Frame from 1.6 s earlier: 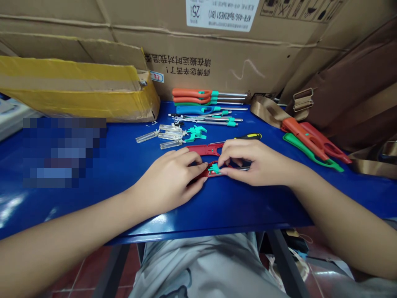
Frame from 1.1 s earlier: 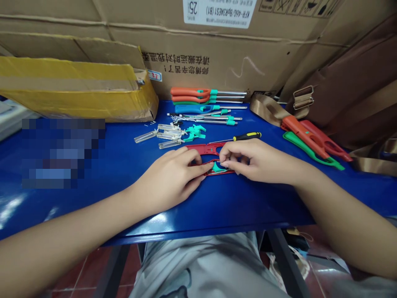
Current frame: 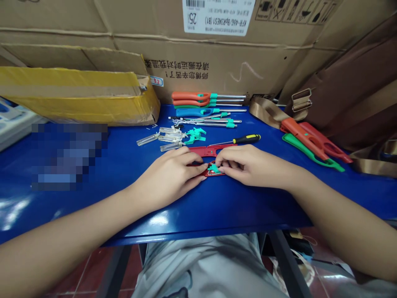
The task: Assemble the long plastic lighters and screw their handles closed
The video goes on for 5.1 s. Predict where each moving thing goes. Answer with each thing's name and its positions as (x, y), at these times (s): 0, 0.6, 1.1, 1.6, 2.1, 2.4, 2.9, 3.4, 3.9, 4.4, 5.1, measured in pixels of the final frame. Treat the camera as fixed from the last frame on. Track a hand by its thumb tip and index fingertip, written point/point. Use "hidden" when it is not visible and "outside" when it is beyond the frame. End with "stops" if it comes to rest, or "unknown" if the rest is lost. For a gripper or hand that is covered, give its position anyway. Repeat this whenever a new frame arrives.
clear plastic fuel tank: (171, 147) (171, 147) (170, 146) (196, 156) (196, 160) (196, 155) (198, 160) (201, 165) stops
left hand: (206, 177)/(209, 170) (207, 177)/(210, 168) (167, 149)/(171, 145) (196, 161)/(197, 157) (201, 165)/(200, 161) (202, 158)/(199, 166) (205, 160)/(207, 173) (207, 166)/(206, 169) (207, 165)/(206, 168) (208, 167)/(207, 169) (208, 168)/(208, 169)
right hand: (222, 168)/(220, 171) (218, 167)/(223, 169) (220, 164)/(222, 167) (216, 163)/(221, 161) (212, 166)/(217, 162) (211, 166)/(216, 165) (211, 169)/(214, 169) (211, 169)/(216, 169) (212, 171)/(215, 169) stops

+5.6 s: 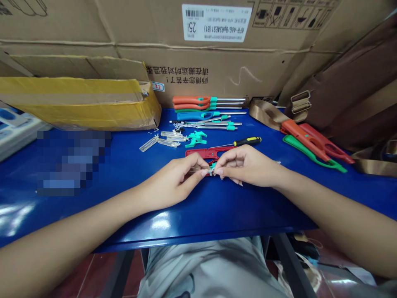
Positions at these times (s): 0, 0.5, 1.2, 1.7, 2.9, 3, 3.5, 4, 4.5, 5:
clear plastic fuel tank: (205, 171) (205, 169) (205, 170) (205, 168) (206, 168) (206, 167) (206, 167) (197, 171) (192, 165) (192, 164)
left hand: (210, 173)/(210, 175) (210, 171)/(210, 172) (209, 170)/(210, 173) (209, 170)/(209, 170) (210, 169)/(211, 171) (210, 168)/(210, 170) (210, 169)/(211, 170) (203, 172)/(206, 172) (197, 166)/(197, 164) (193, 166)/(196, 164)
right hand: (212, 177)/(216, 175) (214, 173)/(215, 173) (212, 175)/(214, 174) (214, 171)/(213, 173) (210, 171)/(213, 171) (211, 169)/(213, 170) (212, 170)/(213, 170) (218, 172)/(209, 162) (217, 172)/(209, 162) (221, 167)/(210, 161)

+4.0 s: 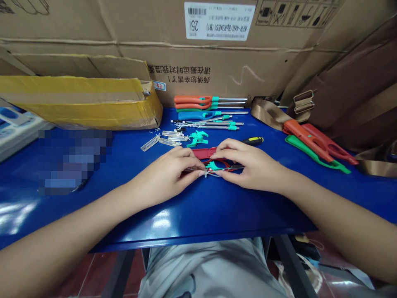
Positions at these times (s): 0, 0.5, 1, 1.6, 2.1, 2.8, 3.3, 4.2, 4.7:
clear plastic fuel tank: (198, 171) (193, 165) (193, 164) (194, 166) (195, 167) (197, 168) (198, 169) (205, 174) (205, 174)
left hand: (204, 172)/(207, 173) (199, 166)/(199, 164) (195, 166)/(198, 164) (194, 170)/(196, 166) (196, 169)/(198, 166) (196, 169)/(198, 167) (196, 170)/(199, 168) (204, 177)/(207, 177) (206, 177)/(207, 178)
right hand: (220, 172)/(210, 162) (218, 172)/(210, 162) (223, 167)/(211, 161) (226, 164)/(214, 160) (225, 165)/(214, 161) (219, 182)/(201, 169) (220, 181)/(205, 171) (215, 179)/(214, 174) (216, 178)/(213, 174)

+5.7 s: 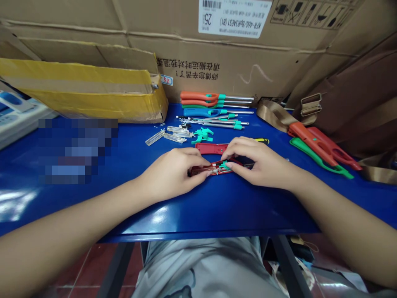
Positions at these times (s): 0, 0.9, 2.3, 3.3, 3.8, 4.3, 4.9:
red handle cover half: (212, 149) (218, 148) (221, 158) (218, 166) (218, 166) (217, 167) (218, 161)
left hand: (210, 173)/(215, 171) (200, 160)/(204, 157) (207, 168)/(210, 157) (204, 175)/(208, 165) (203, 175)/(205, 167) (204, 176)/(207, 166) (204, 167)/(203, 161)
right hand: (228, 165)/(223, 163) (237, 156)/(233, 155) (231, 162)/(226, 148) (229, 172)/(221, 161) (230, 172)/(221, 162) (229, 173)/(220, 161) (230, 171)/(219, 164)

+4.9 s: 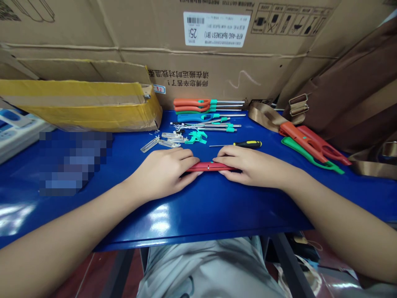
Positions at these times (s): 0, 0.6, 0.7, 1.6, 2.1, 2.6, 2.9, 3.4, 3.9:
red lighter body with teal trigger and metal nozzle: (211, 168) (211, 167) (211, 166) (216, 172) (214, 176) (215, 160) (217, 161) (213, 156) (213, 164)
red handle cover half: (208, 165) (208, 165) (208, 164) (210, 171) (210, 173) (211, 157) (214, 158) (210, 155) (209, 161)
left hand: (198, 171)/(197, 165) (201, 171)/(196, 167) (201, 170)/(196, 167) (204, 182)/(212, 175) (210, 184)/(215, 177) (201, 156)/(203, 148) (195, 166)/(208, 157) (198, 150)/(199, 148) (207, 173)/(211, 159)
right hand: (224, 173)/(213, 167) (222, 173)/(219, 174) (223, 172)/(218, 170) (222, 176)/(216, 173) (215, 182)/(215, 176) (224, 170)/(217, 156) (228, 170)/(226, 166) (220, 176)/(214, 145) (222, 172)/(211, 157)

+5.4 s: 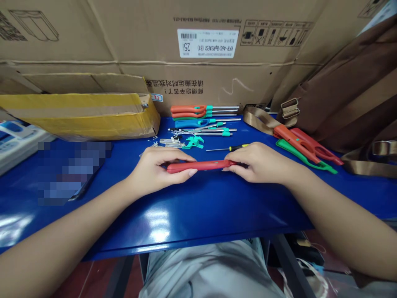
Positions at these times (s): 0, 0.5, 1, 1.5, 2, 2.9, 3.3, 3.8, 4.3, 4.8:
red lighter body with teal trigger and metal nozzle: (206, 166) (209, 166) (210, 164) (213, 170) (211, 175) (209, 173) (207, 176) (210, 178) (209, 178) (218, 177)
red handle cover half: (202, 164) (204, 165) (206, 162) (208, 169) (206, 174) (205, 172) (203, 176) (206, 178) (205, 178) (214, 177)
black and yellow screwdriver: (237, 148) (237, 148) (237, 148) (237, 148) (237, 148) (235, 148) (229, 139) (169, 138) (167, 134) (233, 132)
left hand: (198, 172)/(197, 165) (201, 172)/(200, 152) (200, 166)/(200, 158) (205, 179)/(211, 167) (208, 181)/(212, 173) (201, 168)/(203, 167) (201, 187)/(201, 172) (201, 187)/(198, 182) (201, 188)/(200, 175) (211, 183)/(205, 165)
right hand: (227, 168)/(229, 170) (227, 176)/(233, 173) (227, 171)/(233, 169) (217, 176)/(217, 170) (214, 176)/(219, 176) (234, 150)/(226, 142) (228, 144)/(224, 141) (176, 141)/(171, 138) (173, 137)/(169, 136) (237, 113)/(239, 127)

